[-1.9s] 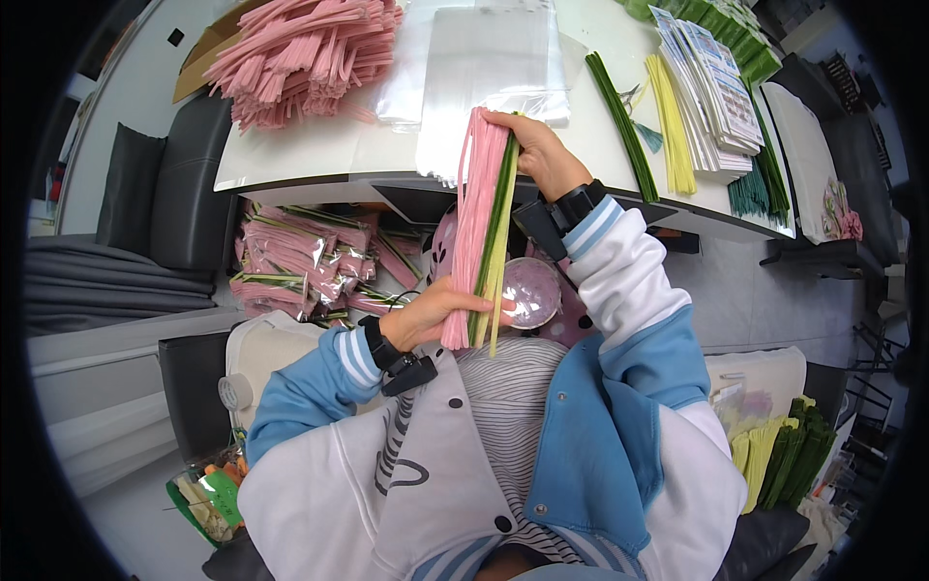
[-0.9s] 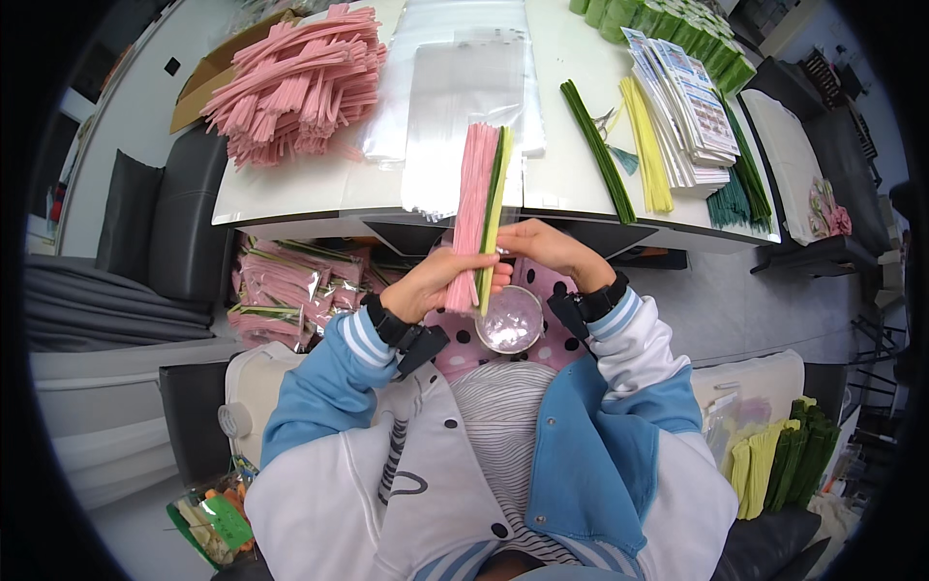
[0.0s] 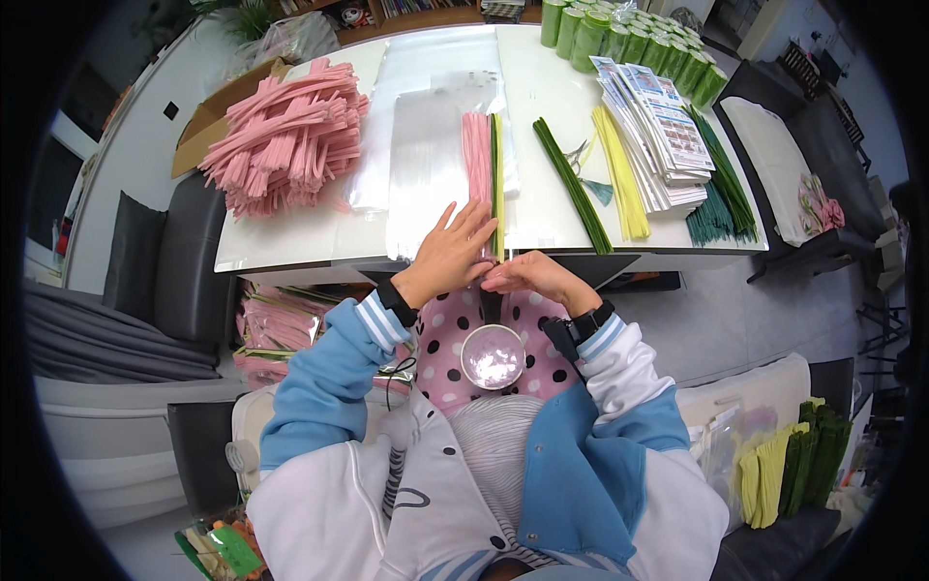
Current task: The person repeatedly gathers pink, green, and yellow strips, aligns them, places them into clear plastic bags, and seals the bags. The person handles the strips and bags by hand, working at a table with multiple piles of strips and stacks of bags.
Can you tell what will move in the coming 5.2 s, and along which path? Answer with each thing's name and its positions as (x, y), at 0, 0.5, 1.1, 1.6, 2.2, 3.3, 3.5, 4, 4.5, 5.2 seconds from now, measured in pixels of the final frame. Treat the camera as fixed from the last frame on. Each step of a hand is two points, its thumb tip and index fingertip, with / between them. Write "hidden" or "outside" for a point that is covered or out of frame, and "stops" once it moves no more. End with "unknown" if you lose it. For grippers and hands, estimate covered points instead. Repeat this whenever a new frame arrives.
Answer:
clear bag of pink, green and yellow strips: (483, 189) (486, 175) (483, 172) (477, 175) (482, 181) (474, 183) (473, 183) (470, 181) (457, 181) (455, 183)
thin dark green wire stem: hidden hidden hidden hidden hidden (569, 314) (535, 256) (503, 206) hidden hidden
left hand: (489, 263)/(496, 220) (504, 257)/(510, 211) (500, 253)/(505, 219) (497, 277)/(495, 223) (540, 281)/(555, 252) (489, 278)/(484, 289) (488, 278)/(486, 289) (484, 275)/(484, 285) (461, 270)/(469, 278) (466, 265)/(468, 274)
right hand: (503, 270)/(489, 279) (511, 275)/(501, 285) (584, 262)/(577, 256) (697, 243)/(701, 244) (646, 375)/(640, 372) (609, 386)/(604, 397) (571, 329)/(569, 342) (525, 256)/(522, 266) (473, 281)/(476, 273) (492, 276)/(496, 270)

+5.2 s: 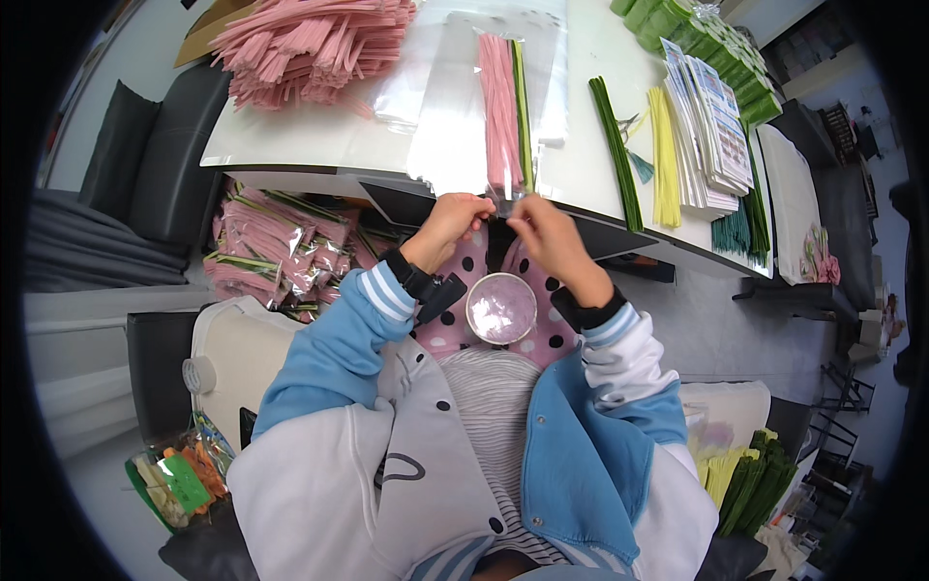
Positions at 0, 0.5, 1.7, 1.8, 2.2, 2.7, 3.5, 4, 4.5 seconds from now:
clear bag of pink, green and yellow strips: (504, 113) (510, 114) (512, 110) (517, 106) (540, 2) (542, 7) (572, 23) (606, 46) (619, 55)
left hand: (490, 203)/(490, 213) (486, 199)/(487, 209) (490, 205)/(498, 196) (492, 189)/(495, 183) outside outside outside outside (606, 71)/(619, 46)
right hand: (520, 222)/(526, 217) (560, 323)/(564, 322) (543, 222)/(543, 211) (553, 200)/(558, 192) outside outside outside outside/(658, 16) outside/(691, 37)

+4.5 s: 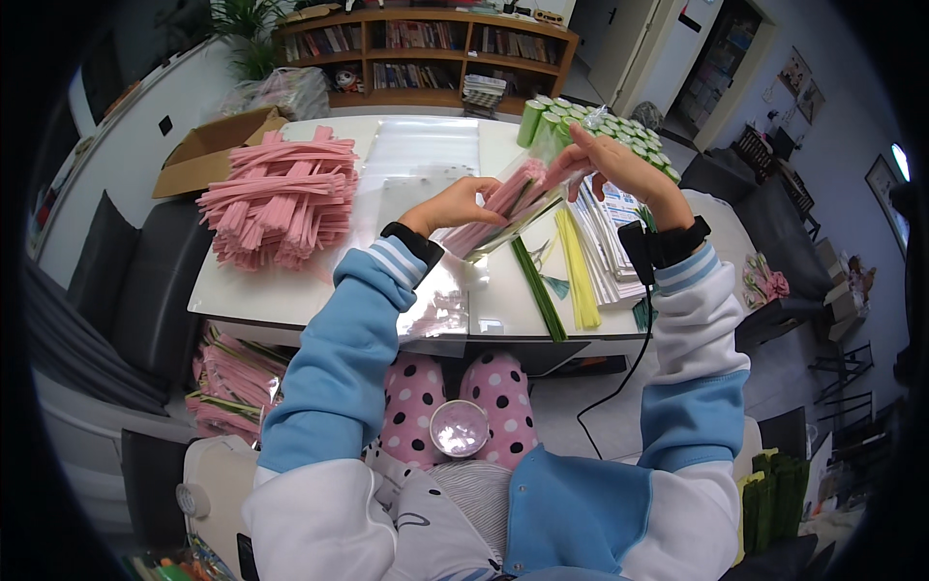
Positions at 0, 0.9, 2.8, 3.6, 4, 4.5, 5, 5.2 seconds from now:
clear bag of pink, green and yellow strips: (511, 206) (488, 202) (442, 270) (443, 283) (441, 279) (440, 279) (437, 281) (436, 287)
left hand: (503, 223)/(512, 197) (489, 212)/(495, 195) (436, 360)/(455, 331) (434, 361)/(442, 348) (428, 357)/(434, 347) (431, 345)/(431, 353) (447, 339)/(447, 347) (454, 345)/(453, 352)
right hand: (566, 129)/(556, 178) (524, 170)/(531, 174) (465, 359)/(458, 336) (473, 367)/(466, 347) (472, 347)/(461, 347) (475, 340)/(465, 349) (472, 340)/(467, 351) (475, 340)/(477, 346)

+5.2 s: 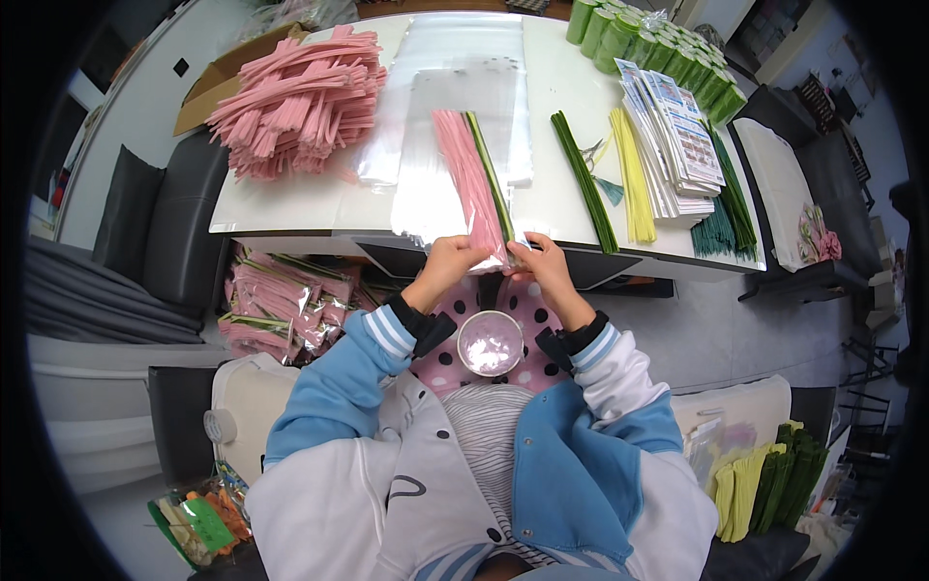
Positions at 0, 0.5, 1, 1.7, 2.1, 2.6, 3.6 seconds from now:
clear bag of pink, green and yellow strips: (473, 184) (442, 141) (259, 294) hidden hidden hidden hidden
loose bunch of pink strips: hidden hidden hidden (280, 89) (386, 147) (537, 175) (509, 226)
left hand: (490, 249)/(489, 256) (427, 283)/(429, 269) (273, 314)/(274, 326) (280, 93)/(288, 75) (395, 155)/(400, 141) (529, 280)/(532, 266) (519, 154)/(513, 154)
right hand: (514, 243)/(516, 251) (493, 261)/(487, 259) (540, 249)/(528, 251) (571, 263)/(561, 264) (558, 248)/(567, 221) (535, 257)/(541, 244) (586, 226)/(598, 200)

